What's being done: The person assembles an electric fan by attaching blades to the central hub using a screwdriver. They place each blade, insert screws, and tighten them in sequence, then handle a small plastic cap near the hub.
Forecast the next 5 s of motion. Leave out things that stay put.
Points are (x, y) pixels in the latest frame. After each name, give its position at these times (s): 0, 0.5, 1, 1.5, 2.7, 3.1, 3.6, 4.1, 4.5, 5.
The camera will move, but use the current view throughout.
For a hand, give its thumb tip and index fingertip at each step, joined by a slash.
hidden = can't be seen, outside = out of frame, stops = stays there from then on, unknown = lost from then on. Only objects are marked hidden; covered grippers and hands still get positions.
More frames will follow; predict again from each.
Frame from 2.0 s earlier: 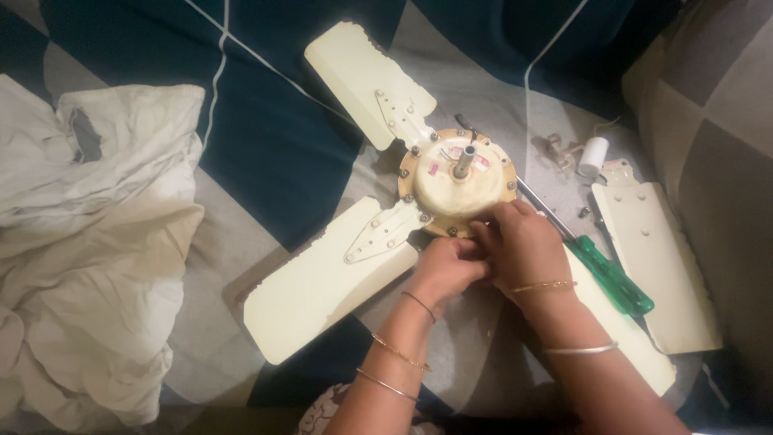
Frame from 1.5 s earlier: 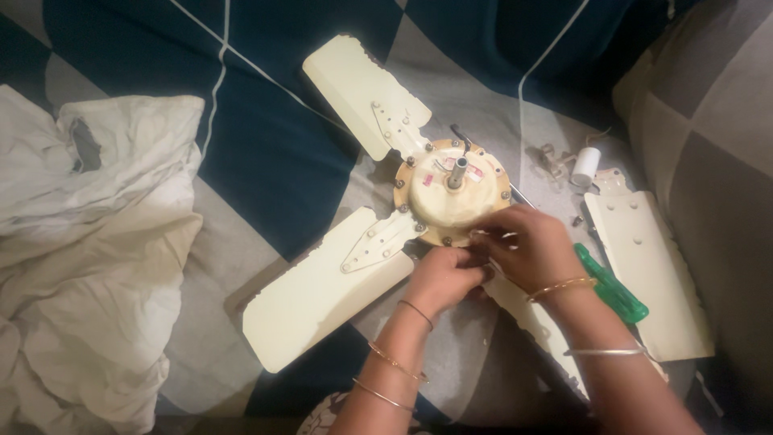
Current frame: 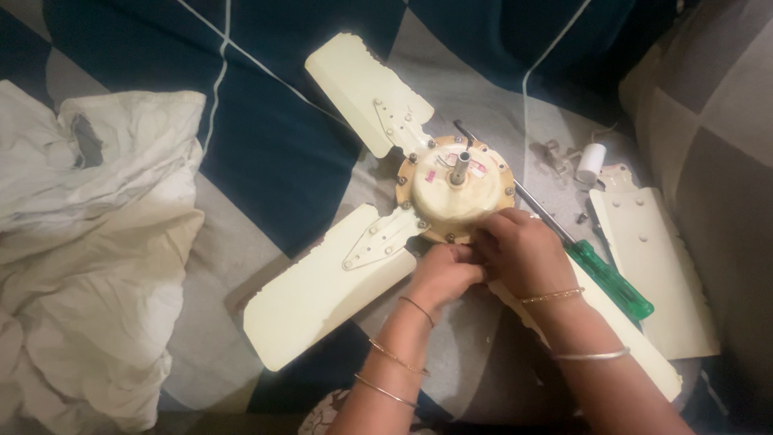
cream fan motor hub with attached blades: (457, 188) (454, 187) (452, 190) (457, 200) (458, 202) (450, 201) (436, 202) (432, 207) (421, 205) (419, 206)
left hand: (486, 274)/(493, 268) (486, 272)/(490, 267) (486, 274)/(488, 273) (491, 287)/(501, 283) (484, 264)/(484, 266) (473, 251)/(466, 240) (472, 279)/(476, 279) (462, 268)/(465, 275) (450, 273)/(446, 287) (449, 278)/(446, 286)
right hand: (478, 241)/(480, 233) (476, 237)/(476, 225) (475, 238)/(475, 229) (485, 250)/(486, 241) (508, 236)/(506, 221) (511, 227)/(505, 216) (484, 227)/(482, 216) (561, 215)/(562, 205) (577, 218)/(577, 209) (556, 229)/(549, 213)

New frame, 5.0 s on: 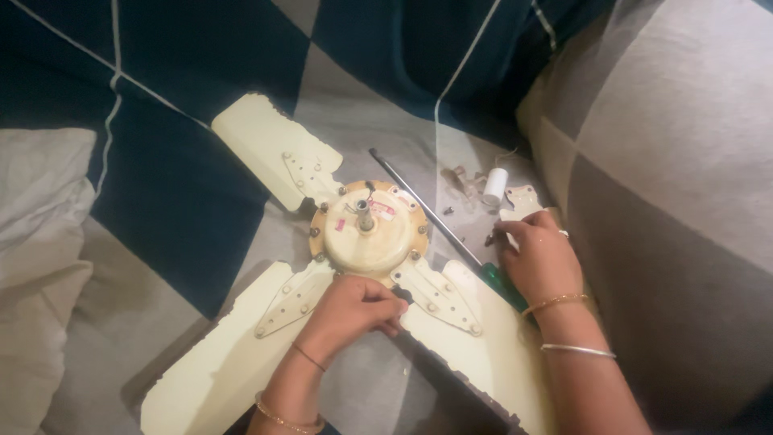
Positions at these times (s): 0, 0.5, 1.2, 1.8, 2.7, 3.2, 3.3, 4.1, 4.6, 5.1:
cream fan motor hub with attached blades: (368, 232) (379, 223) (379, 224) (390, 226) (391, 225) (388, 222) (389, 219) (398, 227) stops
small dark screw: (448, 210) (448, 210) (448, 210) (448, 210) (448, 210) (448, 210) (448, 210) (410, 267) (406, 274) hidden
left hand: (402, 304)/(400, 312) (414, 293)/(411, 306) (416, 290)/(413, 305) (423, 305)/(428, 306) (425, 303)/(429, 305) (425, 299)/(427, 302) (427, 296)/(431, 298) stops
right hand: (503, 245)/(496, 229) (513, 234)/(508, 232) (510, 222)/(511, 215) (422, 273)/(423, 262) (426, 273)/(421, 263) (493, 215)/(486, 200) (485, 201)/(479, 186) (444, 266)/(437, 252) (437, 272)/(429, 258) (433, 272)/(425, 260)

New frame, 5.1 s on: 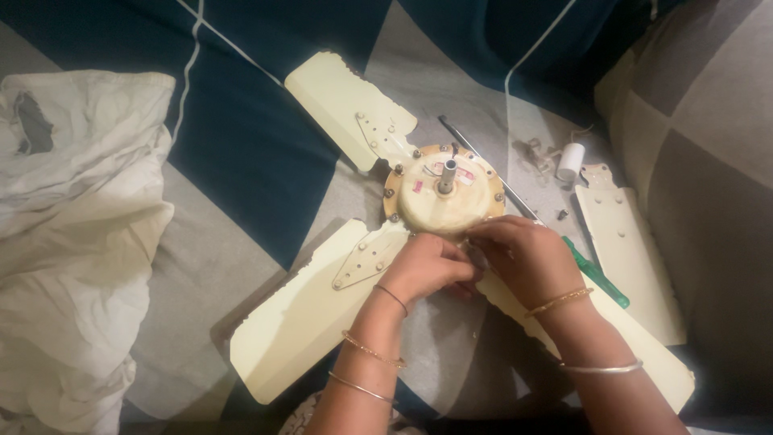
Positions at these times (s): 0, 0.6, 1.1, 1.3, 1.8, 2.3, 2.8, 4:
cream fan motor hub with attached blades: (444, 195) (445, 194) (444, 194) (445, 195) (443, 188) (441, 179) (452, 179) (452, 179)
long green-handled screwdriver: (560, 238) (560, 238) (560, 238) (560, 238) (560, 238) (567, 216) (671, 137) (658, 135)
left hand: (471, 272)/(475, 273) (471, 270)/(472, 272) (471, 269)/(473, 270) (472, 270)/(475, 271) (467, 244)/(466, 228) (464, 234)/(465, 225) (471, 227)/(471, 219) (476, 224)/(471, 214)
right hand: (479, 245)/(471, 231) (476, 245)/(476, 237) (475, 248)/(474, 232) (476, 245)/(479, 238) (504, 236)/(508, 221) (538, 225)/(538, 222) (636, 167)/(649, 165) (742, 88)/(668, 91)

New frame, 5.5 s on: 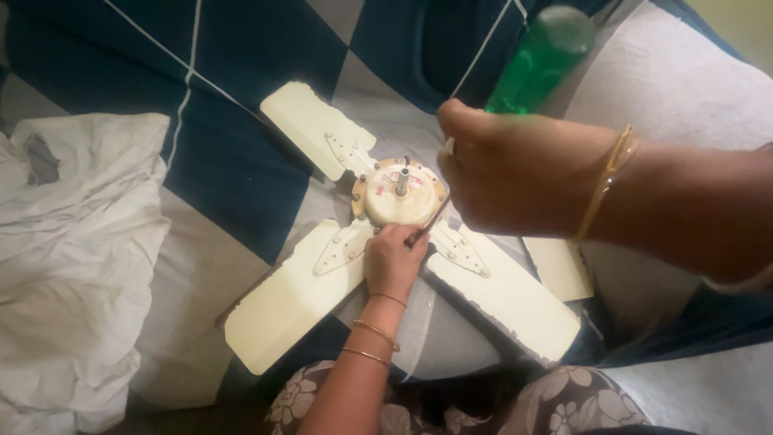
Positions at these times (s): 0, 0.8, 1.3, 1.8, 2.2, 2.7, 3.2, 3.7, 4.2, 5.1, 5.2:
long green-handled screwdriver: (495, 114) (473, 174) (463, 183) (479, 127) (480, 190) (483, 165) (475, 163) (475, 160) (464, 189) (460, 181) (455, 189)
left hand: (426, 236)/(420, 231) (424, 235)/(421, 227) (424, 235)/(422, 227) (424, 239)/(421, 232) (423, 240)/(421, 231) (421, 234)/(419, 226) (424, 237)/(423, 226) (424, 234)/(422, 228) (425, 235)/(420, 231) (430, 228)/(438, 221) (433, 228)/(438, 220)
right hand: (517, 162)/(496, 153) (510, 150)/(516, 144) (508, 154)/(496, 159) (509, 171)/(493, 166) (533, 187)/(541, 168) (546, 137)/(490, 128) (514, 126)/(500, 119) (526, 128)/(509, 122) (534, 166)/(528, 150) (523, 137)/(527, 124) (524, 164)/(520, 142)

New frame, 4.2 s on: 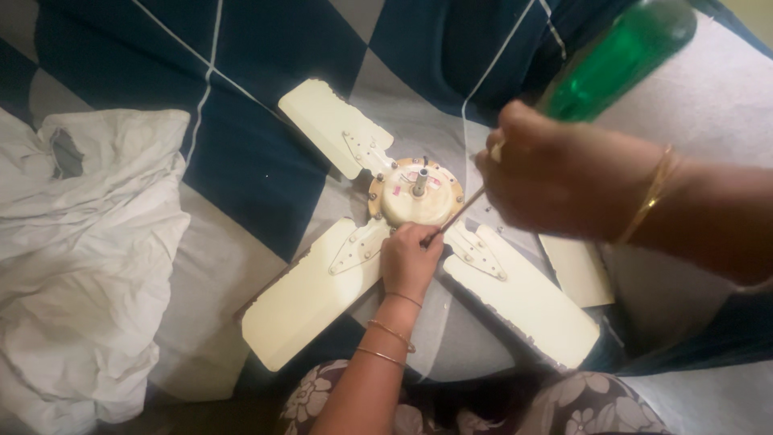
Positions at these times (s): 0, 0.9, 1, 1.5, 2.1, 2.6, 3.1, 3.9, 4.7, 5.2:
long green-handled screwdriver: (486, 188) (483, 180) (478, 188) (511, 141) (523, 176) (507, 162) (469, 151) (482, 161) (484, 164) (475, 167)
left hand: (441, 236)/(436, 231) (446, 228)/(455, 222) (450, 228)/(455, 221) (448, 224)/(450, 209) (450, 229)/(457, 217) (448, 230)/(446, 230) (437, 233)/(448, 227) (432, 236)/(434, 223) (435, 231)/(445, 222) (435, 233)/(447, 229)
right hand: (557, 168)/(551, 152) (548, 138)/(553, 126) (547, 166)/(546, 144) (514, 209)/(520, 190) (504, 232)/(504, 215) (479, 219)/(469, 220) (499, 70)/(452, 37) (491, 114)/(499, 28) (467, 135)/(498, 21) (487, 100)/(469, 39)

